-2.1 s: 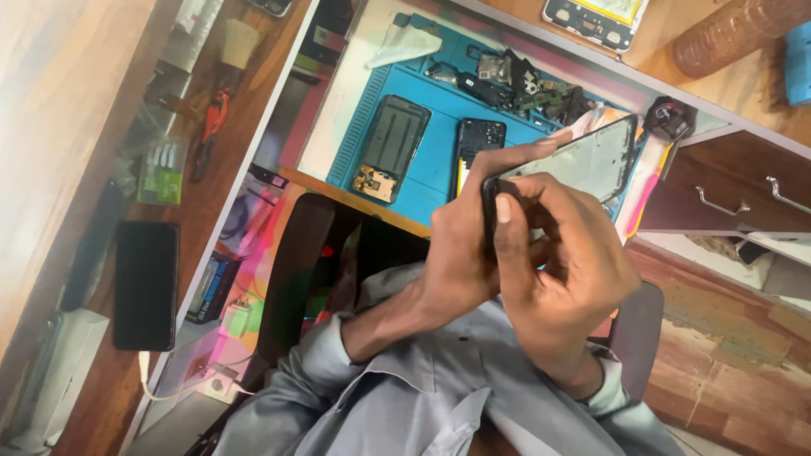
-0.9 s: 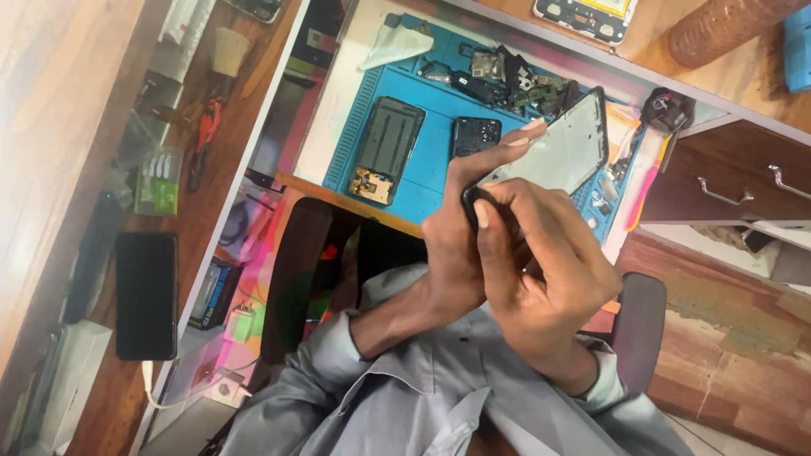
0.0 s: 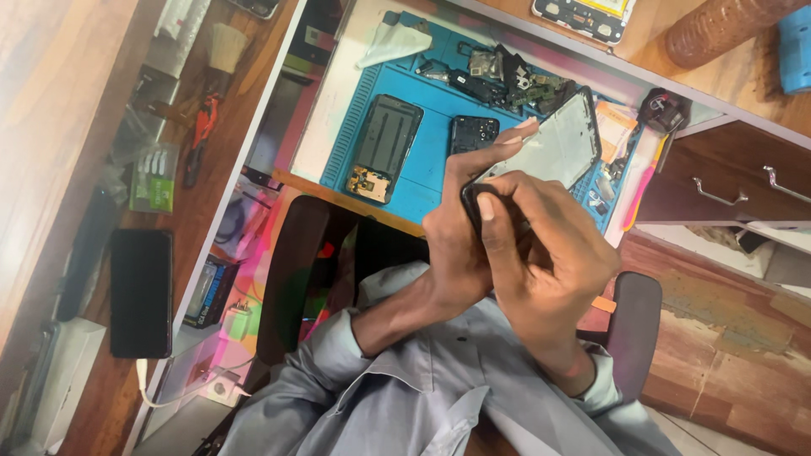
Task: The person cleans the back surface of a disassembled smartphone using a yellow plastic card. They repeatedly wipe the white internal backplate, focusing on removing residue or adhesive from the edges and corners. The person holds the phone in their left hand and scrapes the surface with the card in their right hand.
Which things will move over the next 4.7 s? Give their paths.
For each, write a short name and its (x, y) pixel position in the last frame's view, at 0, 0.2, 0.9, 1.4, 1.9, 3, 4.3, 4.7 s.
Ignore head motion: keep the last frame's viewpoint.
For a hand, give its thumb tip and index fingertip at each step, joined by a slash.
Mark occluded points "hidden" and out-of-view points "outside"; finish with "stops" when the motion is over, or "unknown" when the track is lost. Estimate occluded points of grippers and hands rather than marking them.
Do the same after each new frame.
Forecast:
phone frame with white backplate: (535, 165) (529, 171) (533, 181) (539, 195) (541, 213) (538, 216) stops
small dark scraper card: (482, 191) (470, 194) (476, 194) (485, 192) (484, 218) (474, 242) (490, 180) (483, 178)
left hand: (526, 205)/(500, 148) (520, 202)/(495, 147) (542, 229)/(501, 155) (543, 225)/(514, 157) (537, 253)/(519, 167) (531, 261)/(528, 177) (528, 265)/(519, 166) (529, 260)/(513, 169)
right hand: (488, 196)/(500, 181) (472, 200)/(481, 181) (479, 203)/(486, 179) (489, 199)/(502, 173) (491, 219)/(495, 198) (489, 248)/(479, 225) (498, 188)/(513, 167) (491, 187)/(501, 171)

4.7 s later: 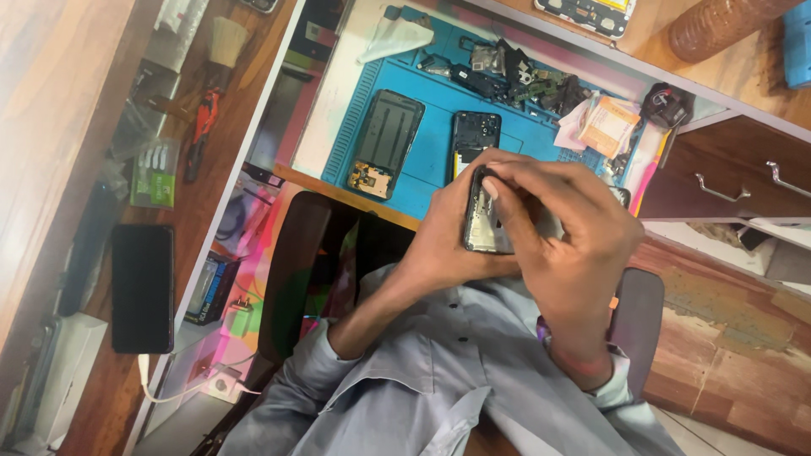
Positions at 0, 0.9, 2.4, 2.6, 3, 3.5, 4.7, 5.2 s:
phone frame with white backplate: (545, 218) (531, 217) (533, 211) (527, 216) (527, 220) (534, 232) (537, 221) (543, 228)
small dark scraper card: (488, 174) (470, 222) (479, 173) (470, 192) (469, 220) (464, 256) (461, 249) (491, 183)
left hand: (533, 257)/(517, 164) (528, 259)/(526, 177) (523, 253)/(502, 163) (519, 259)/(498, 158) (519, 262)/(522, 181) (528, 281)/(530, 191) (522, 264)/(523, 182) (535, 268)/(519, 180)
right hand: (496, 183)/(506, 166) (480, 229)/(481, 209) (490, 183)/(496, 159) (478, 204)/(480, 179) (477, 230)/(480, 205) (484, 260)/(475, 240) (475, 254)/(467, 236) (498, 193)/(513, 169)

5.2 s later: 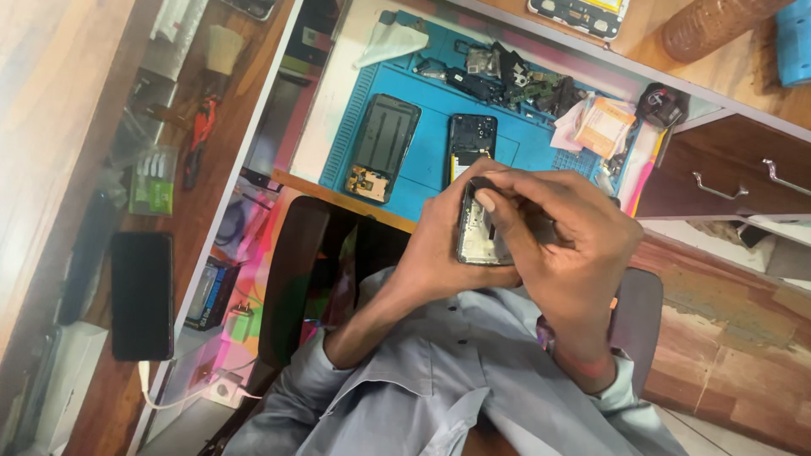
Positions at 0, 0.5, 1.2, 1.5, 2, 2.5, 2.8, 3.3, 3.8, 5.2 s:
phone frame with white backplate: (535, 228) (536, 228) (531, 228) (521, 228) (521, 220) (513, 230) (515, 245) (489, 239) (488, 242) (483, 246)
small dark scraper card: (482, 185) (481, 190) (479, 187) (473, 195) (465, 208) (460, 235) (476, 213) (508, 169) (499, 162) (491, 169)
left hand: (528, 268)/(510, 181) (527, 270)/(512, 186) (523, 269)/(508, 183) (516, 275)/(515, 197) (517, 255)/(518, 178) (510, 268)/(513, 190) (514, 291)/(521, 206) (457, 184)/(515, 149) (462, 181)/(519, 148) (463, 191)/(521, 208)
right hand: (488, 194)/(502, 170) (486, 198)/(497, 175) (484, 193)/(494, 173) (469, 236)/(464, 219) (472, 217)/(483, 196) (467, 241)/(469, 222) (501, 243)/(485, 234) (510, 180)/(526, 159) (501, 172)/(517, 159) (496, 173)/(507, 163)

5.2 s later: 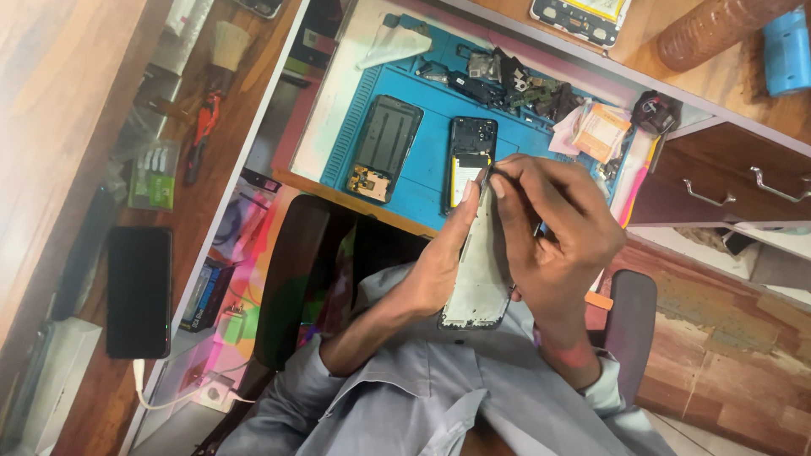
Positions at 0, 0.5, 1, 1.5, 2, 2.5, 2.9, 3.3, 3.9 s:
phone frame with white backplate: (484, 248) (483, 254) (486, 242) (479, 227) (481, 236) (485, 240) (484, 239) (488, 241) (479, 220)
small dark scraper card: (495, 172) (480, 205) (464, 231) (453, 252) (476, 173) (498, 170) (467, 212) hidden hidden
left hand: (465, 193)/(522, 211) (466, 179)/(525, 180) (464, 170)/(516, 163) (445, 149)/(504, 151) (458, 163)/(513, 157) (450, 173)/(523, 166) (445, 171)/(512, 163) (456, 174)/(517, 169) (441, 149)/(504, 134)
right hand: (501, 176)/(511, 167) (482, 209)/(492, 191) (466, 238)/(474, 219) (463, 260)/(460, 242) (485, 181)/(492, 160) (504, 180)/(515, 155) (475, 217)/(481, 198) (476, 221)/(480, 205) (460, 241)/(462, 221)

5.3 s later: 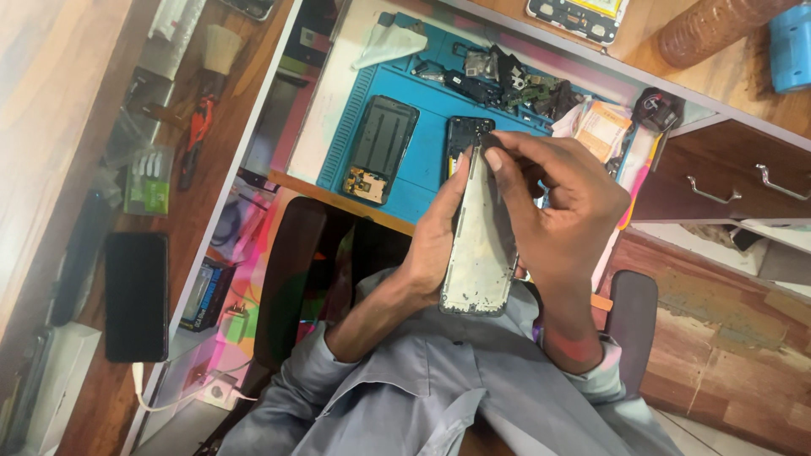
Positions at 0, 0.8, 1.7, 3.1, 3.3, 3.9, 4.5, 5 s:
phone frame with white backplate: (484, 231) (480, 236) (471, 201) (463, 198) (469, 198) (484, 211) (497, 211) (508, 207)
small dark scraper card: (490, 142) (471, 164) (438, 258) (446, 268) (448, 260) hidden hidden hidden
left hand: (452, 161)/(515, 183) (451, 169)/(506, 182) (432, 129)/(484, 118) (431, 126)/(466, 128) (440, 125)/(475, 125) (464, 136)/(502, 147) (478, 137)/(514, 147) (490, 126)/(538, 138)
right hand: (494, 153)/(505, 133) (475, 172)/(479, 152) (449, 271)/(446, 249) (462, 261)/(447, 253) (456, 259)/(451, 246) (479, 258)/(458, 253) (492, 259)/(478, 256) (537, 228)/(529, 233)

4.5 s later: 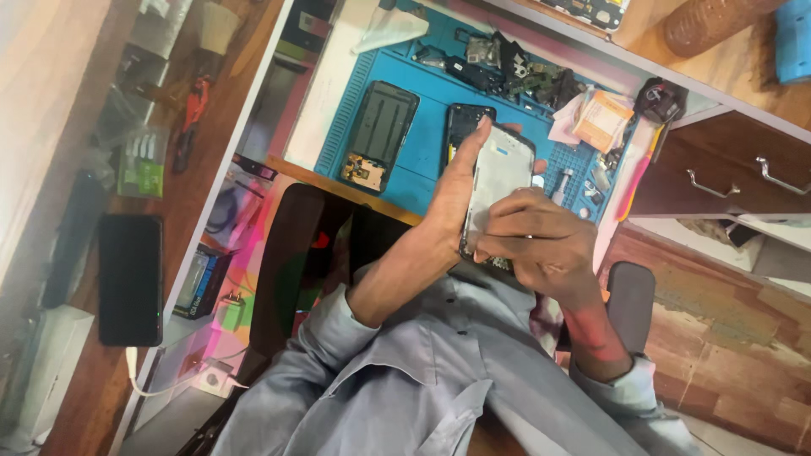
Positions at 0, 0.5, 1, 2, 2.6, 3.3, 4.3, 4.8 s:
phone frame with white backplate: (498, 198) (510, 193) (533, 217) hidden (664, 160) (626, 161) (472, 185) (488, 202)
small dark scraper card: hidden hidden hidden hidden (697, 168) (582, 153) (594, 195) hidden
left hand: (481, 121)/(517, 133) (493, 109)/(542, 122) (546, 122)/(607, 126) (706, 240)/(725, 178) (660, 209)/(644, 106) (613, 207)/(600, 123) (478, 205)/(446, 126) (449, 136)/(494, 104)
right hand: (494, 245)/(479, 242) (540, 213)/(532, 217) outside/(795, 170) (783, 203)/(734, 211) (692, 190)/(722, 176) (590, 171)/(610, 153) (598, 202)/(607, 197) (645, 212)/(659, 211)

